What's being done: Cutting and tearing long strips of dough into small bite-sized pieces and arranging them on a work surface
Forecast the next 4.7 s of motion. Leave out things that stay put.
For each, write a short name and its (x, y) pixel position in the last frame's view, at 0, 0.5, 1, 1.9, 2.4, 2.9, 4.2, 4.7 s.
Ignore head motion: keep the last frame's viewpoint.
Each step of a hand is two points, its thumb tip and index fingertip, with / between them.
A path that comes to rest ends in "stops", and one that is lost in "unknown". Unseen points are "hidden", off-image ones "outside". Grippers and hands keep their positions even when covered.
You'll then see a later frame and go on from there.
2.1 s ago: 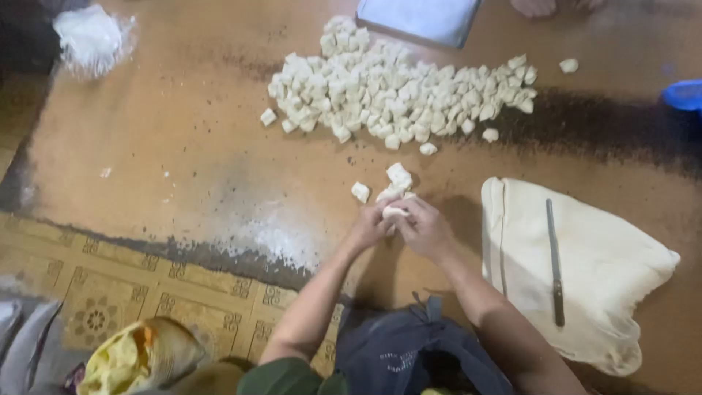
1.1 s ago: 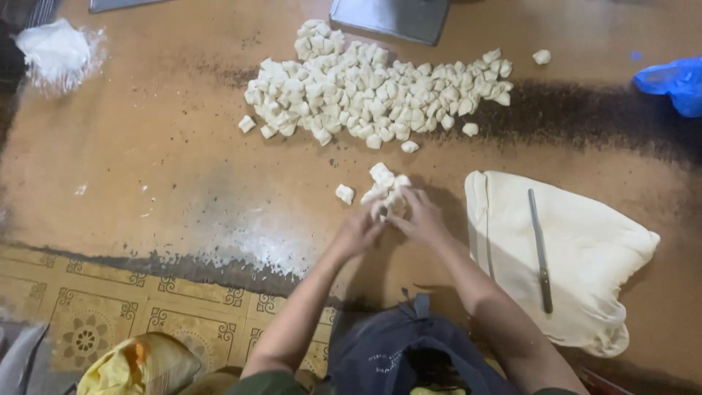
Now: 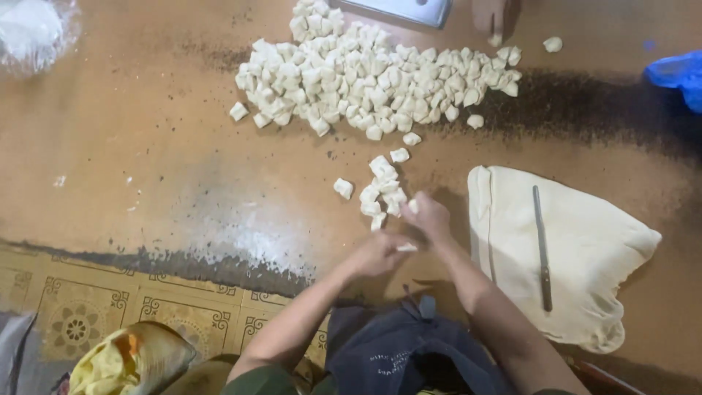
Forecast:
long dough strip: (479, 222) (479, 222) (479, 222) (460, 244) (351, 254) (356, 243) (353, 229) (363, 243)
handful of dough pieces: (381, 192) (373, 150) hidden hidden hidden hidden hidden hidden
left hand: (417, 254)/(425, 253) (381, 190)/(377, 158) (398, 252)/(407, 234) (432, 281)/(431, 269) (401, 262)/(398, 251) (422, 252)/(426, 229) (410, 231)/(406, 233) (382, 221)/(380, 195)
right hand: (399, 205)/(415, 207) (384, 186)/(376, 143) (416, 177)/(417, 175) (557, 245)/(570, 239) (397, 282)/(388, 260) (415, 245)/(423, 236) (400, 217)/(413, 219) (373, 229)/(373, 222)

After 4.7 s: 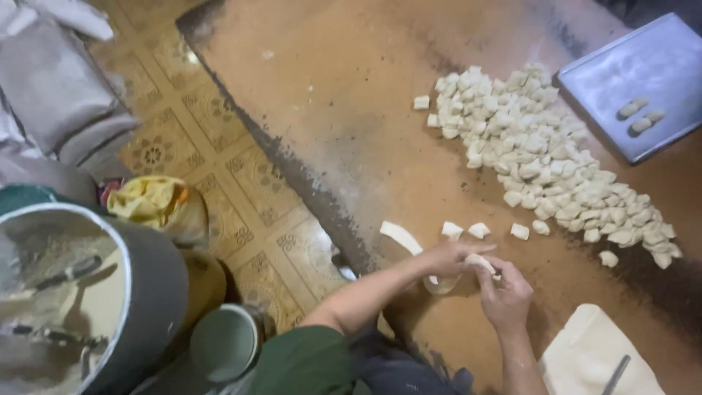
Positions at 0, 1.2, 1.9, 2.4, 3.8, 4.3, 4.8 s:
long dough strip: (430, 274) (429, 272) (428, 251) (426, 265) (453, 282) (479, 295) (469, 293)
left hand: (480, 267)/(495, 247) (471, 325)/(468, 321) (458, 305)/(463, 306) (467, 310)/(451, 311) (467, 300)/(460, 299) (468, 292)/(482, 279) (448, 291)/(502, 271)
right hand: (482, 265)/(485, 260) (482, 288)/(495, 294) (473, 275)/(495, 268) (479, 277)/(485, 288) (477, 284)/(482, 292) (471, 287)/(477, 284) (454, 286)/(471, 281)

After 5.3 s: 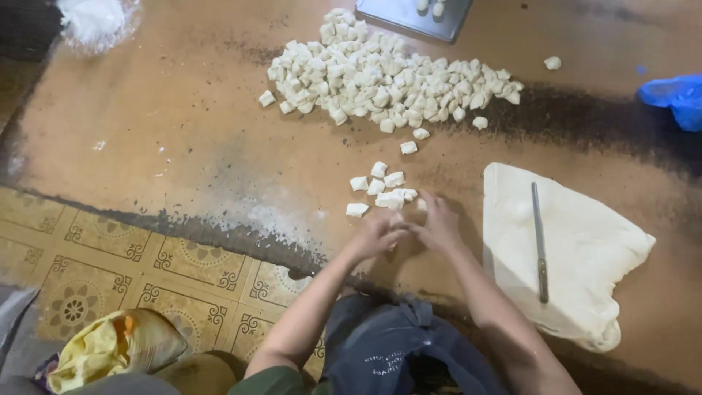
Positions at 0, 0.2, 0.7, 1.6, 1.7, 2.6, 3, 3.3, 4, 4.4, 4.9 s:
long thin knife: (540, 242) (540, 242) (540, 242) (540, 242) (540, 242) (540, 242) (540, 242) (540, 242) (535, 228) (532, 260) (503, 172)
long dough strip: (396, 222) (395, 222) (388, 231) (404, 221) (419, 221) (424, 222) hidden hidden hidden hidden hidden
handful of dough pieces: (383, 190) (383, 190) (383, 190) (383, 190) (383, 190) (383, 190) (383, 190) (389, 161) hidden hidden hidden
left hand: (404, 241)/(403, 234) (386, 230)/(403, 180) (378, 231)/(383, 194) (409, 223)/(415, 213) (421, 231)/(421, 231) (419, 238)/(413, 244) (350, 214)/(346, 180) (386, 168)/(387, 133) (443, 246)/(436, 241) (491, 175)/(488, 173) (459, 209)/(457, 197)
right hand: (405, 229)/(420, 191) (395, 226)/(393, 215) (391, 221)/(406, 195) (402, 219)/(404, 212) (412, 220)/(421, 219) (415, 220)/(422, 219) (394, 245)/(431, 203) (389, 183)/(392, 149) (537, 251)/(543, 242) (537, 289)/(535, 280) (506, 206)/(509, 176)

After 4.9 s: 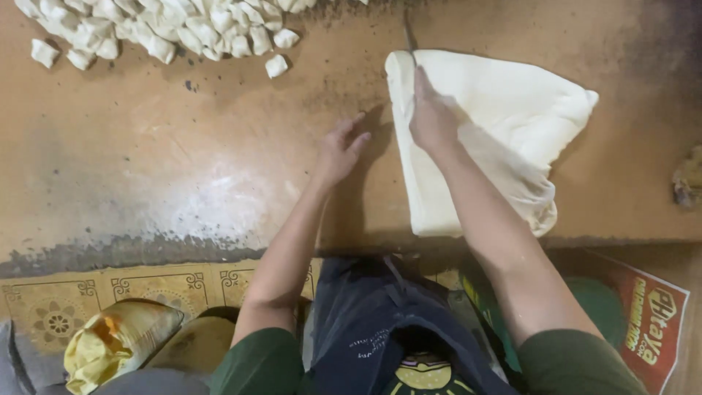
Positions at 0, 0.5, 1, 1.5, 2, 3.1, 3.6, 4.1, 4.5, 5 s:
long thin knife: (415, 60) (466, 281) (434, 70) (489, 270) (451, 74) (473, 139) (509, 234) (493, 115) stops
long dough strip: hidden (410, 141) (410, 141) (410, 141) (410, 141) (410, 141) (410, 143) (376, 148) (309, 145) (286, 156)
left hand: (367, 135)/(363, 116) (346, 151)/(335, 151) (341, 156)/(333, 155) (346, 153)/(338, 152) (342, 154)/(337, 150) (341, 159)/(334, 156) (440, 222)/(427, 212) (325, 222)/(315, 188) (239, 210)/(239, 193) (291, 222)/(275, 182)
right hand: (425, 112)/(421, 68) (481, 320)/(475, 286) (446, 126)/(437, 84) (497, 312)/(498, 274) (460, 124)/(456, 85) (481, 189)/(478, 148) (514, 287)/(532, 258) (386, 72)/(415, 54) (374, 119)/(373, 92) (324, 71)/(335, 24)

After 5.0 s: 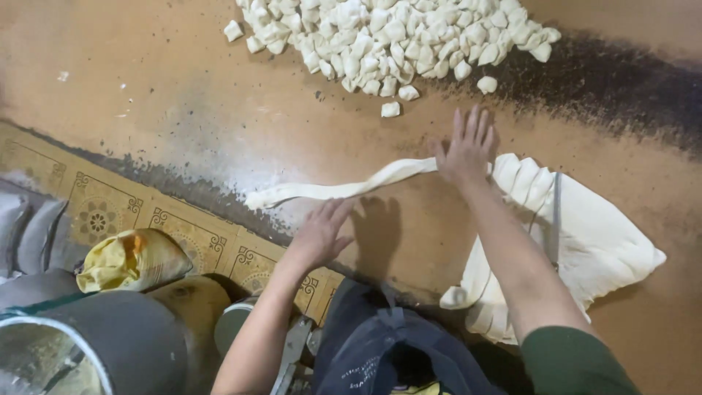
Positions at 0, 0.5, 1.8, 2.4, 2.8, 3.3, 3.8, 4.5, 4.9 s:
long dough strip: (364, 185) (368, 173) (318, 224) (321, 206) (309, 205) (314, 214) (322, 206) (320, 194) (312, 203)
left hand: (351, 243)/(354, 205) (373, 267)/(379, 240) (395, 249)/(403, 238) (390, 251)/(394, 250) (368, 223)/(406, 175) (401, 237)/(395, 234) (394, 248)/(397, 249) (386, 230)/(393, 228) (384, 212)/(391, 205)
right hand: (432, 138)/(458, 108) (469, 215)/(478, 203) (381, 247)/(396, 244) (389, 222)/(405, 230) (355, 224)/(364, 222) (402, 216)/(410, 187) (405, 211)/(420, 212) (391, 197)/(412, 194) (368, 212)/(377, 204)

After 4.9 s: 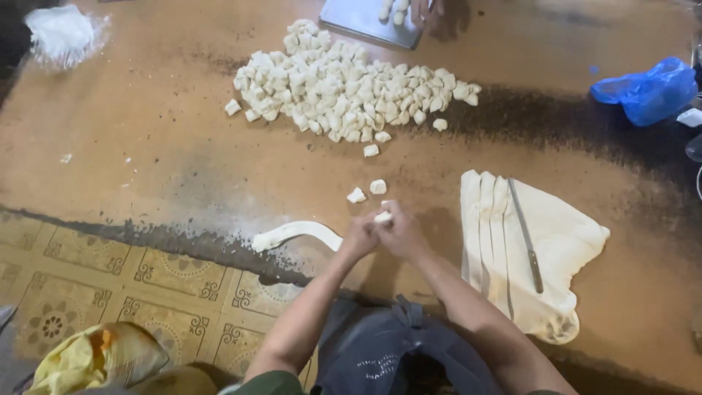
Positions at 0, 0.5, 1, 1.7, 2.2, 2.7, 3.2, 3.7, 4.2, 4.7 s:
long dough strip: (318, 230) (315, 226) (302, 224) (310, 223) (308, 228) (287, 222) (288, 223) (299, 242) (294, 245) (271, 238)
left hand: (384, 226)/(389, 220) (372, 226)/(382, 198) (355, 233)/(376, 189) (369, 218)/(380, 191) (354, 237)/(369, 192) (347, 219)/(349, 192) (347, 223)/(348, 228) (356, 249)/(360, 246) (338, 234)/(343, 222) (311, 239)/(327, 193)
right hand: (373, 222)/(379, 214) (368, 222)/(366, 217) (351, 226)/(363, 220) (365, 217)/(363, 209) (356, 232)/(361, 213) (348, 212)/(363, 188) (352, 199)/(368, 185) (359, 206)/(371, 209) (336, 236)/(335, 212) (305, 229)/(310, 215)

